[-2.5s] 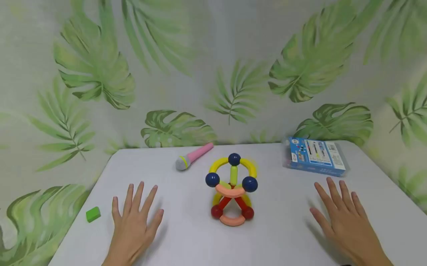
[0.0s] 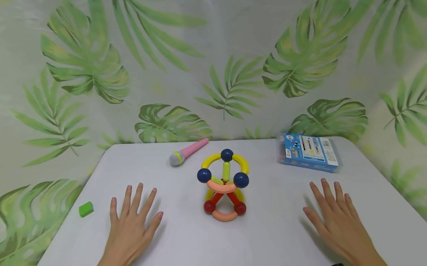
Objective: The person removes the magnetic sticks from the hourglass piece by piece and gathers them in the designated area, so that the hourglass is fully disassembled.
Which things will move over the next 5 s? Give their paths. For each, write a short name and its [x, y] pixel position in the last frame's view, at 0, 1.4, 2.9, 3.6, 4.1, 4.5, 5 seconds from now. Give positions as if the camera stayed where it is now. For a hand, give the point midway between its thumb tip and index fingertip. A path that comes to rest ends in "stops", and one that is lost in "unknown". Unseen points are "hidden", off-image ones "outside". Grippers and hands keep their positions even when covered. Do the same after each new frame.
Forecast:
dark blue magnetic ball: [241, 180] [241, 180] [242, 183] [243, 187] [243, 188] [250, 189] [264, 176]
left hand: [163, 200] [202, 157] [210, 177] stops
right hand: [309, 196] [263, 166] [242, 185] [243, 186] [245, 188] [250, 186] [266, 172]

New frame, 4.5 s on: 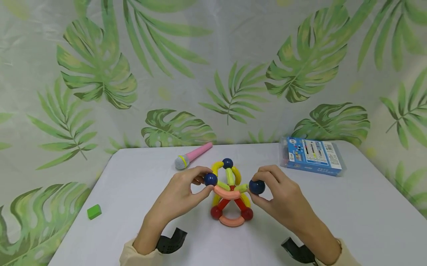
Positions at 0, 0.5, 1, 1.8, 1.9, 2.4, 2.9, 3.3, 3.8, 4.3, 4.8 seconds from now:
dark blue magnetic ball: [257, 186] [271, 173] [282, 175] [298, 173] stops
short lime green magnetic stick: [242, 188] [242, 188] [242, 188] [242, 188] [242, 188] [243, 188] [253, 183] [295, 193] [299, 199] [293, 189] [303, 184]
right hand: [255, 187] [270, 174] [282, 174] [265, 178] [256, 183] [243, 189] [253, 185] [293, 192] [298, 197] [293, 185] [303, 180]

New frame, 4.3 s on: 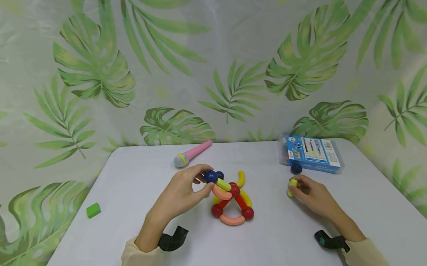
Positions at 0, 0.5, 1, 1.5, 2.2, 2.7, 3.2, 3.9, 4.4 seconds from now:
dark blue magnetic ball: [211, 177] [212, 177] [212, 177] [212, 177] [212, 178] [212, 177] [228, 175] [265, 162] [284, 167]
short lime green magnetic stick: [292, 187] [302, 182] [296, 195] [296, 196] [293, 194] stops
short lime green magnetic stick: [224, 185] [224, 185] [224, 185] [224, 185] [224, 185] [224, 185] [228, 184] [233, 183] [233, 183]
curved peach magnetic stick: [222, 194] [222, 194] [222, 194] [222, 194] [222, 194] [222, 194] [224, 186] stops
left hand: [216, 178] [217, 178] [217, 178] [217, 178] [218, 179] [218, 178] [231, 183] [236, 191] [236, 191]
right hand: [292, 183] [302, 178] [294, 190] [296, 186] [291, 188] [253, 183] [228, 178] [267, 163] [285, 166]

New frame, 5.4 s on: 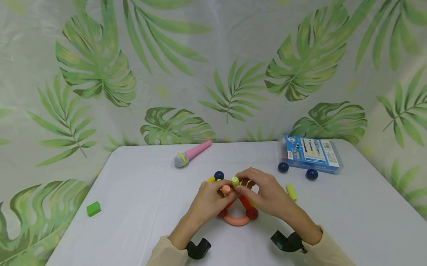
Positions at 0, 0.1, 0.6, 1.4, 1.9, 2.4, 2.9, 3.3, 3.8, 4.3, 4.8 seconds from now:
short lime green magnetic stick: [236, 182] [238, 180] [261, 168] [299, 191] stops
curved peach magnetic stick: [225, 190] [225, 190] [227, 190] [230, 191] [230, 191] [228, 192] [257, 193] [287, 211] [288, 215] hidden hidden
red magnetic ball: [222, 213] [222, 213] [222, 213] [222, 213] [222, 213] [222, 213] [222, 213] [222, 213] [222, 213] [222, 213] [224, 205]
right hand: [238, 184] [240, 183] [263, 170] [299, 188] [279, 183] [229, 192] [257, 192] [287, 205] [288, 203] [251, 191] [242, 193]

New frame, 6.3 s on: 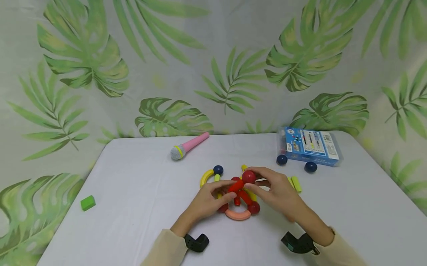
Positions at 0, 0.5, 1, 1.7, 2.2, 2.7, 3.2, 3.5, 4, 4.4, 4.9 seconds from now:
red magnetic ball: [249, 177] [278, 155] [295, 164] [299, 166] stops
short red magnetic stick: [236, 186] [233, 189] [232, 189] [228, 197] [225, 200] [231, 202] [298, 179] [304, 185] stops
short red magnetic stick: [245, 197] [245, 197] [245, 197] [245, 197] [245, 197] [245, 197] [245, 197] [245, 197] [245, 197] [245, 197] [252, 189]
left hand: [239, 189] [239, 190] [238, 189] [228, 196] [228, 203] stops
right hand: [248, 178] [276, 157] [297, 164] [263, 169] [233, 195] [238, 195] [297, 173] [305, 176] [287, 179] [248, 198] [254, 190]

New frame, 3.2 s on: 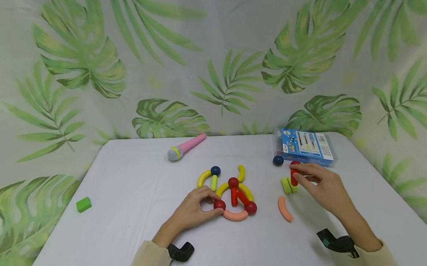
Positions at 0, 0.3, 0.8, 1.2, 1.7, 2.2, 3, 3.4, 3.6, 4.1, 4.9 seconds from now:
short red magnetic stick: [294, 177] [300, 183] stops
short red magnetic stick: [242, 197] [242, 197] [242, 197] [242, 197] [249, 189] [302, 175] [304, 180] [305, 184] stops
red magnetic ball: [250, 208] [250, 208] [250, 208] [250, 208] [250, 208] [250, 208] [250, 208] [250, 209] [251, 210] [273, 194] [287, 164]
right hand: [293, 172] [301, 177] [283, 179] [245, 198] [251, 190] [300, 175] [285, 184] [248, 211] [248, 212] [270, 195] [286, 165]

